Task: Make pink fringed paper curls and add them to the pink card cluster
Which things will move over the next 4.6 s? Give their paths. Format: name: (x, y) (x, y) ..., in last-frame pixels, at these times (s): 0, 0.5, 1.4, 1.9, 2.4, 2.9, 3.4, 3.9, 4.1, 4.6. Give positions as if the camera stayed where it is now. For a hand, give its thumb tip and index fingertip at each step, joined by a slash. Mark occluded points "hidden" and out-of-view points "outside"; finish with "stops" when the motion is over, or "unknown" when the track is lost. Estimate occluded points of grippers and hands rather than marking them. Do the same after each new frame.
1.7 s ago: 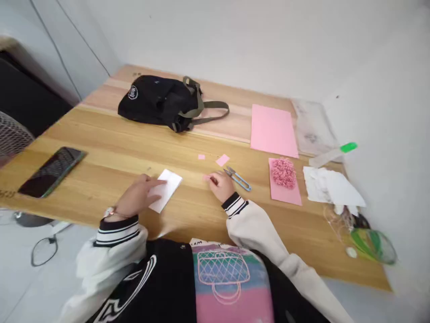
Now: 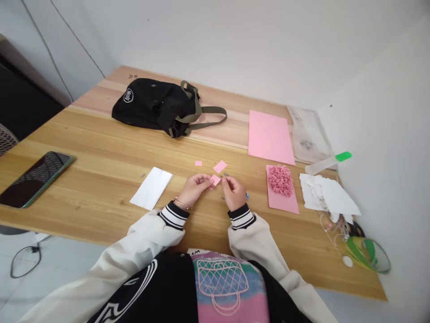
blue thread snips: (242, 190) (233, 185) (232, 189) (234, 183) (233, 185) (229, 186) (225, 188) (221, 186) (222, 189) (221, 191)
left hand: (217, 182)/(213, 181) (209, 175)/(209, 176) (212, 182)/(217, 184) (222, 190)/(218, 196) (222, 191)/(219, 195) (216, 182)/(215, 187) (213, 179)/(212, 181) (216, 180)/(215, 182) stops
right hand: (224, 179)/(221, 181) (237, 193)/(236, 183) (221, 181)/(220, 187) (221, 184)/(223, 186) (219, 185)/(222, 186) (221, 182)/(219, 178) (225, 177)/(217, 182) (221, 181)/(215, 186) (221, 180)/(216, 186) (221, 180)/(217, 189)

